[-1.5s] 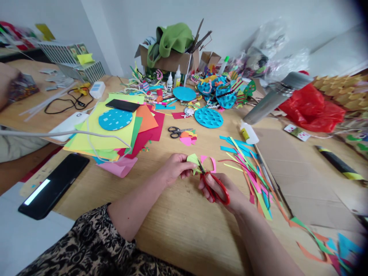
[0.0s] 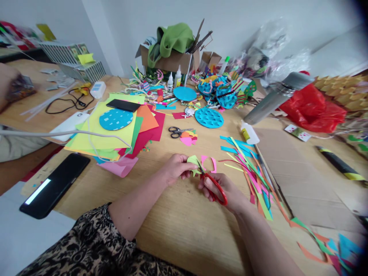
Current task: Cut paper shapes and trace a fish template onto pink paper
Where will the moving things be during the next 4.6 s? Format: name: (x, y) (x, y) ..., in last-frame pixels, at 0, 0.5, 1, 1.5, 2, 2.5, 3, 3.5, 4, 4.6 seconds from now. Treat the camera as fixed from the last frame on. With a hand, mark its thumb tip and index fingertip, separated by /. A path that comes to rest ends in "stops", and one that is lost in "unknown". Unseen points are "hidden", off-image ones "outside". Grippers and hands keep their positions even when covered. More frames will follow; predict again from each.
small light green paper cutout: (194, 163) (194, 164) (195, 166) (193, 167) (203, 167) (202, 167) (201, 169) stops
left hand: (201, 167)/(195, 170) (200, 168)/(196, 171) (201, 161)/(195, 161) (199, 157)/(192, 158) (202, 165)/(196, 163) (201, 164)/(195, 164) (201, 166)/(196, 167) stops
right hand: (203, 179)/(203, 189) (202, 181)/(208, 193) (203, 181)/(206, 190) (206, 178)/(201, 190) (214, 173)/(203, 187) (211, 177)/(202, 189) (210, 179)/(203, 190) (211, 180)/(203, 192) (208, 180)/(203, 191) (208, 181)/(203, 191)

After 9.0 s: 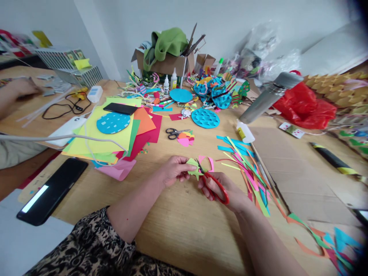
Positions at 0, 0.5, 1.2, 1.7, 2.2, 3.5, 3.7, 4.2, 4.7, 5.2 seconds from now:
right hand: (206, 180)/(202, 189) (203, 182)/(205, 191) (202, 182)/(206, 192) (201, 184)/(202, 189) (199, 184)/(200, 187) (199, 183)/(204, 189) stops

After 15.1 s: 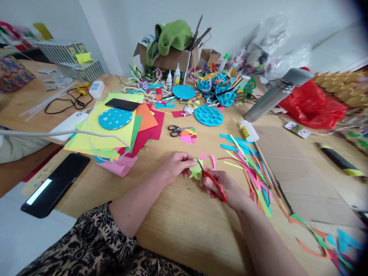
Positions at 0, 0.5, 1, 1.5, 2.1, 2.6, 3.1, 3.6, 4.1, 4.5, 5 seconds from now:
small light green paper cutout: (196, 169) (196, 170) (196, 171) (195, 172) (193, 171) (193, 171) (193, 170) (194, 162) (192, 158) stops

